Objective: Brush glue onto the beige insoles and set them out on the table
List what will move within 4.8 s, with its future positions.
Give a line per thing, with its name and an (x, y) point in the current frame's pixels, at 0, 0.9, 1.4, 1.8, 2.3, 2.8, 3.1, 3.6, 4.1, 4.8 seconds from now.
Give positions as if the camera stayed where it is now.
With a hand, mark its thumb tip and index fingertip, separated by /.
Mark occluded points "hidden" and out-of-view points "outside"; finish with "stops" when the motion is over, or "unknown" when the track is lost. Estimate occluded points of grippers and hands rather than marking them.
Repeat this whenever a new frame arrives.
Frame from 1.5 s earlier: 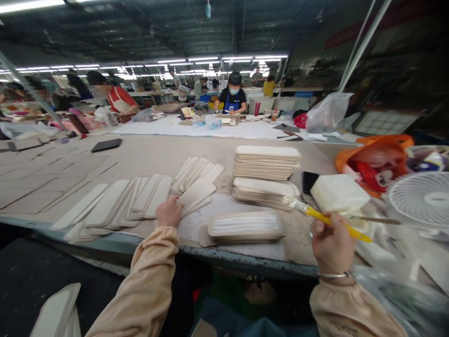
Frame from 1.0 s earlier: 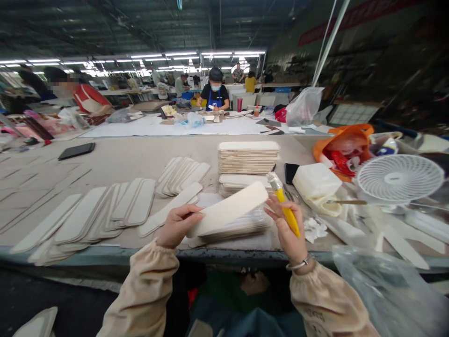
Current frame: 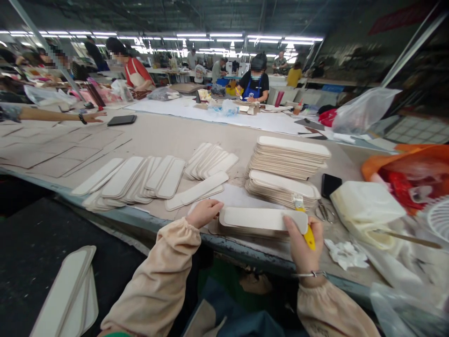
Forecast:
yellow glue brush: (305, 225) (303, 221) (313, 221) (308, 221) (284, 226) (307, 224) (314, 223) (306, 224) (308, 222) (339, 233)
white insole sheet: (263, 219) (259, 218) (257, 216) (255, 218) (253, 218) (257, 218) (258, 219) (257, 218) (258, 218) (281, 282)
left hand: (224, 205)/(222, 214) (225, 212)/(225, 208) (227, 211)/(224, 208) (227, 211)/(224, 206) (229, 211)/(223, 205) (228, 210)/(224, 205) (227, 210)/(224, 206) (229, 212)/(226, 208) (229, 209)/(225, 209) (258, 325)/(267, 301)
right hand: (286, 219)/(302, 223) (283, 220)/(299, 220) (293, 219)/(307, 219) (295, 223)/(300, 221) (275, 229)/(277, 228) (293, 224)/(300, 222) (298, 224)/(309, 223) (295, 223)/(300, 223) (294, 222)/(302, 221) (315, 235)/(335, 235)

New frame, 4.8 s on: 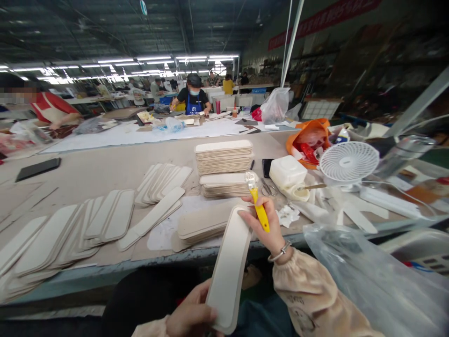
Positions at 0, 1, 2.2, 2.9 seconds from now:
beige insole board: (231, 267) (231, 264) (233, 258) (234, 258)
left hand: (218, 315)/(231, 288) (230, 293)/(239, 295) (234, 307)/(237, 293) (236, 308)/(238, 294)

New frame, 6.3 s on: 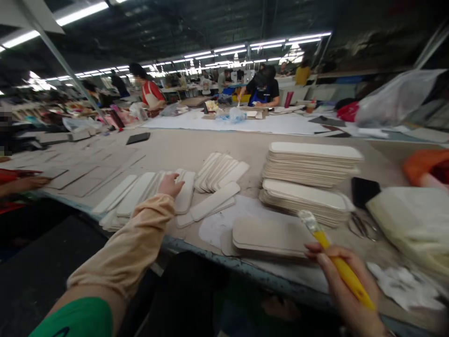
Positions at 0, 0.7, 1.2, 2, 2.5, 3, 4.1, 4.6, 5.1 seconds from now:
yellow glue brush: hidden (293, 238) (274, 232) (362, 246) (284, 239) (326, 241) (288, 230) (277, 241) (385, 253)
left hand: (189, 184)/(185, 179) (246, 253)/(242, 215) (246, 249)/(245, 215) (245, 245)/(245, 212) stops

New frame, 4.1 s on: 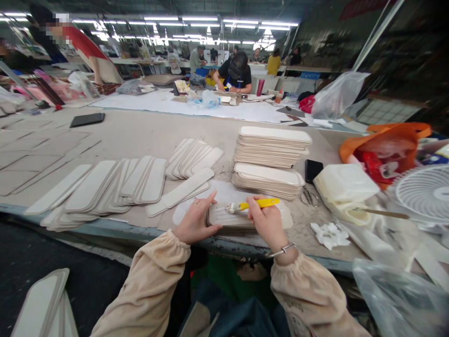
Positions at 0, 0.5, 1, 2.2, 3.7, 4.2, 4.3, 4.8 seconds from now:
yellow glue brush: (253, 204) (243, 214) (318, 211) (267, 221) hidden hidden hidden (312, 212)
white insole sheet: (181, 192) (181, 192) (181, 192) (181, 192) (183, 188) (186, 187) (186, 187) (189, 177)
left hand: (219, 225)/(216, 190) (219, 225)/(217, 192) (219, 224)/(217, 191) (220, 225)/(218, 192) (194, 199)/(187, 186) (184, 197)/(180, 189) (184, 197)/(179, 186) (178, 184)/(179, 183)
right hand: (250, 198)/(249, 209) (240, 206)/(238, 213) (312, 202)/(307, 206) (262, 216)/(261, 217) unknown

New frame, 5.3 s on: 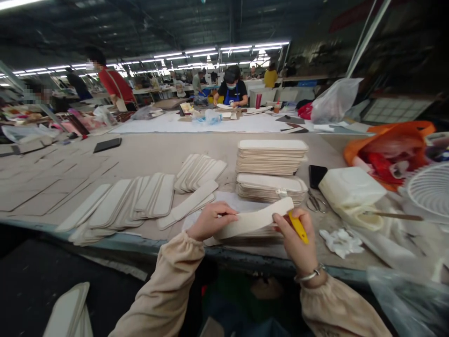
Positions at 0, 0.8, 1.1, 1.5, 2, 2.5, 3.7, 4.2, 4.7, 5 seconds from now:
yellow glue brush: (293, 218) (298, 217) (295, 217) (304, 217) (303, 216) (301, 217) (284, 219) (289, 217) (296, 216) (304, 216)
left hand: (238, 217)/(238, 217) (220, 218)/(219, 213) (221, 224)/(219, 215) stops
right hand: (278, 218)/(293, 218) (279, 211)/(297, 214) (276, 213)/(293, 215) (285, 213)/(303, 216) (287, 217)/(298, 218) (288, 219)/(295, 220) (276, 226)/(277, 225) (279, 223)/(281, 221) (285, 222)/(288, 221) (290, 221)/(297, 222)

